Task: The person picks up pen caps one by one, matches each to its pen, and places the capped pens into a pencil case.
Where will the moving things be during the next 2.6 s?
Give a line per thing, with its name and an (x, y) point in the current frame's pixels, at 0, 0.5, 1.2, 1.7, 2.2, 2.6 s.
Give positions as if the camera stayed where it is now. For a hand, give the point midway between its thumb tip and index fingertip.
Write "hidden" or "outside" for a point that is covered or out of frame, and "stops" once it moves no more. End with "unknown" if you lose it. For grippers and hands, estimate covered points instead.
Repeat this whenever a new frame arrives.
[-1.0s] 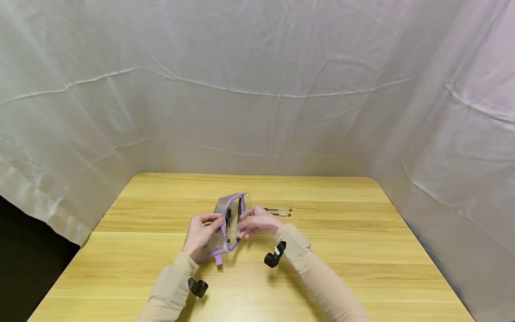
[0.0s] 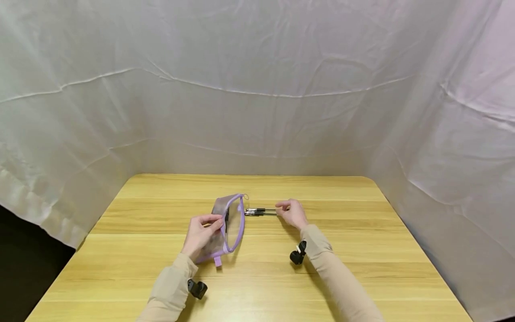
right hand: (278, 209) (277, 211) (276, 216) (277, 220) stops

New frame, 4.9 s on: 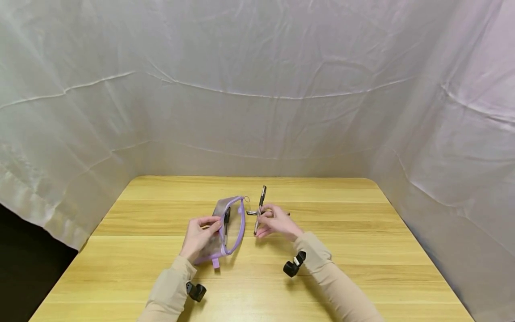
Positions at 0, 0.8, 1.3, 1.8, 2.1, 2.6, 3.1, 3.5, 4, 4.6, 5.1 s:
clear pen with black cap: (260, 211) (250, 212) (246, 214) (242, 217) (241, 217) (239, 219) (238, 221) (234, 225) hidden hidden hidden
right hand: (259, 216) (249, 218) (246, 219) (242, 221) (241, 222) (239, 222) (239, 225) (236, 229) (250, 223) (274, 214) (282, 214)

